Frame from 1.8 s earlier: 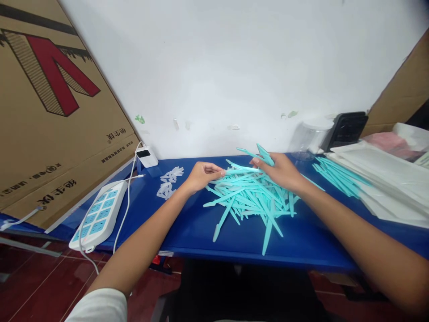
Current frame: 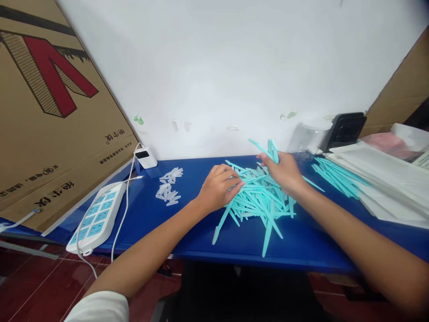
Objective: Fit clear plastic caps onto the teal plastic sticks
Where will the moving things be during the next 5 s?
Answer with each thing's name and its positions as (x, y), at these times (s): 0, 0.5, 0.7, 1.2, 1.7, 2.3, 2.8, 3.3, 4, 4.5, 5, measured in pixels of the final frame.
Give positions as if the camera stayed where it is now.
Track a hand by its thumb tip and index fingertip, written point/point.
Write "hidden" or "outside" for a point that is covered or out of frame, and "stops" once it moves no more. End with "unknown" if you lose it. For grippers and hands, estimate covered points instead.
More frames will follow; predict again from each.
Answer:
bunch of teal plastic sticks: (271, 153) (261, 159) (270, 152) (270, 151) (270, 151) (267, 154) (267, 154) (266, 153) (264, 157) (267, 156) (263, 159)
teal plastic stick: hidden (244, 160) (242, 159) (243, 159) (243, 158) (241, 163) (238, 163) (238, 163) (237, 166) hidden hidden
clear plastic cap: hidden hidden hidden (182, 172) (189, 167) (217, 165) (217, 163) (217, 163) (221, 167) hidden hidden
left hand: (243, 186)/(242, 186) (226, 169)/(224, 170) (191, 171)/(191, 168) (180, 177)/(181, 173) (191, 170)/(188, 172) (218, 167)/(218, 164) (217, 166)/(216, 162) (219, 166)/(216, 162) (223, 169)/(221, 164) (200, 166)/(202, 164) (189, 178)/(186, 179)
right hand: (260, 154)/(259, 159) (249, 164)/(254, 172) (257, 156)/(262, 165) (257, 154)/(262, 164) (258, 154)/(262, 164) (254, 158)/(261, 169) (253, 159)/(261, 169) (254, 159)/(260, 169) (252, 162)/(257, 173) (259, 158)/(261, 166) (256, 161)/(267, 170)

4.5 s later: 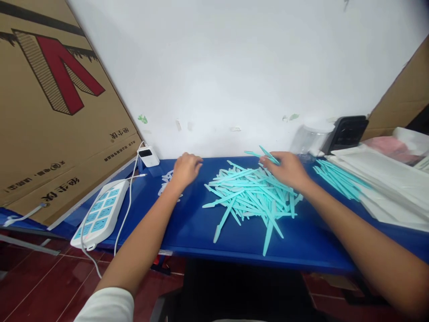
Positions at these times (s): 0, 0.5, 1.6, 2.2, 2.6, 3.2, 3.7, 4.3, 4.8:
bunch of teal plastic sticks: (269, 157) (265, 159) (260, 165) (258, 167) (258, 166) (258, 166) (254, 170) (259, 157) (257, 161)
teal plastic stick: hidden hidden (241, 167) (240, 169) (240, 170) (240, 169) (242, 178) (242, 174) hidden
clear plastic cap: hidden (190, 174) (223, 163) (224, 166) (224, 167) (226, 168) (227, 174) hidden hidden
left hand: (202, 165)/(204, 163) (191, 176)/(188, 178) (222, 163)/(220, 161) (223, 162)/(221, 165) (224, 163)/(223, 167) (226, 165)/(225, 169) (230, 171)/(227, 175) (230, 171)/(227, 175) (185, 168)/(181, 167)
right hand: (261, 158)/(263, 166) (259, 161)/(269, 170) (251, 168)/(250, 178) (250, 171)/(249, 179) (250, 170)/(250, 179) (250, 170)/(249, 179) (247, 175)/(258, 189) (256, 159)/(258, 170) (260, 165)/(258, 171)

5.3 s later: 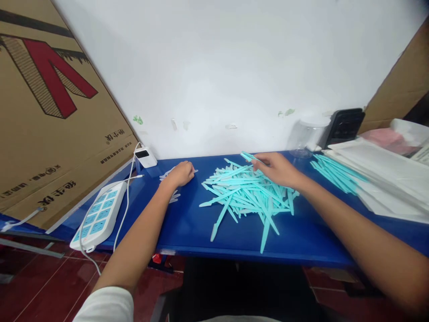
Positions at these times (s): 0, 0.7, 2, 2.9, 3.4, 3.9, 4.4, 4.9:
teal plastic stick: hidden (238, 169) (238, 179) hidden hidden hidden hidden hidden
clear plastic cap: (196, 171) (223, 167) (229, 174) hidden hidden hidden hidden hidden
teal plastic stick: hidden hidden (246, 171) (254, 150) (252, 153) (244, 165) (238, 168) (238, 168)
clear plastic cap: hidden hidden hidden hidden (183, 166) (213, 165) (222, 170) (222, 170)
left hand: (196, 173)/(193, 175) (225, 169)/(225, 168) (232, 173)/(230, 175) (183, 168)/(180, 166) (183, 167)/(181, 170) (214, 167)/(212, 167) (223, 172)/(224, 171) (222, 171)/(222, 171)
right hand: (252, 161)/(256, 172) (245, 169)/(248, 172) (238, 176)/(240, 178) (258, 152)/(257, 153) (255, 155)/(254, 159) (248, 166)/(248, 167) stops

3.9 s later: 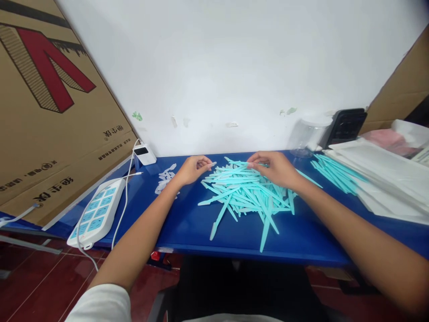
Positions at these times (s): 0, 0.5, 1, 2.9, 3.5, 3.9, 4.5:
thick bunch of teal plastic sticks: (335, 174) (335, 174) (335, 174) hidden (326, 173) (319, 171) (275, 151)
clear plastic cap: (213, 164) (222, 169) (221, 169) hidden hidden hidden hidden
left hand: (214, 166)/(212, 166) (223, 171)/(223, 170) (222, 170)/(222, 169) (198, 164)/(196, 164) (198, 166)/(197, 166) (199, 166)/(198, 167) (176, 171)/(174, 170)

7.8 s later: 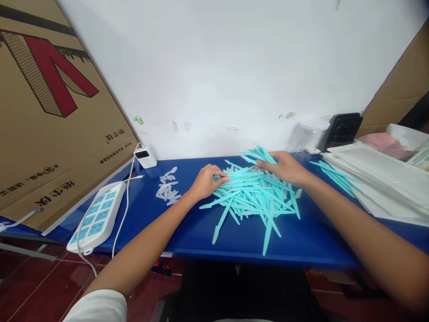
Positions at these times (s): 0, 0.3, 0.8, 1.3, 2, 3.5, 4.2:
clear plastic cap: hidden hidden (179, 167) (184, 167) (224, 171) (225, 173) hidden
left hand: (231, 179)/(229, 180) (195, 165)/(192, 159) (180, 169)/(177, 172) (183, 168)/(181, 169) (225, 176)/(224, 174) (228, 173)/(226, 173) (179, 167)/(183, 163)
right hand: (256, 162)/(259, 168) (260, 157)/(264, 164) (261, 158)/(264, 164) (260, 158)/(264, 165) (253, 171)/(261, 174) (254, 164)/(262, 170) (253, 165)/(259, 168)

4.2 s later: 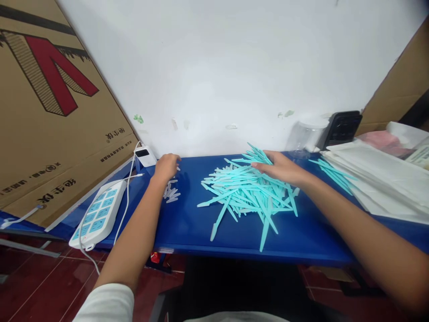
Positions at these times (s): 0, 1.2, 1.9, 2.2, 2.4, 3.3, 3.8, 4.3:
thick bunch of teal plastic sticks: (259, 157) (256, 160) (255, 160) (255, 159) (258, 157) (254, 160) (255, 158) (267, 151)
teal plastic stick: (243, 161) (239, 168) (238, 169) (238, 167) (240, 164) (240, 169) (240, 168) (240, 173)
clear plastic cap: (178, 168) (218, 165) (220, 168) (223, 165) (224, 165) (226, 168) (227, 167) hidden
left hand: (179, 166)/(182, 162) (219, 163)/(219, 166) (222, 163)/(221, 168) (223, 166)/(222, 164) (223, 166)/(223, 166) (228, 169)/(227, 172) (229, 167)/(227, 171) (226, 171)/(225, 175)
right hand: (251, 164)/(257, 167) (249, 170)/(255, 173) (248, 170)/(254, 174) (249, 169)/(255, 173) (249, 168)/(257, 172) (248, 172)/(254, 174) (246, 166)/(253, 172) (261, 155)/(266, 162)

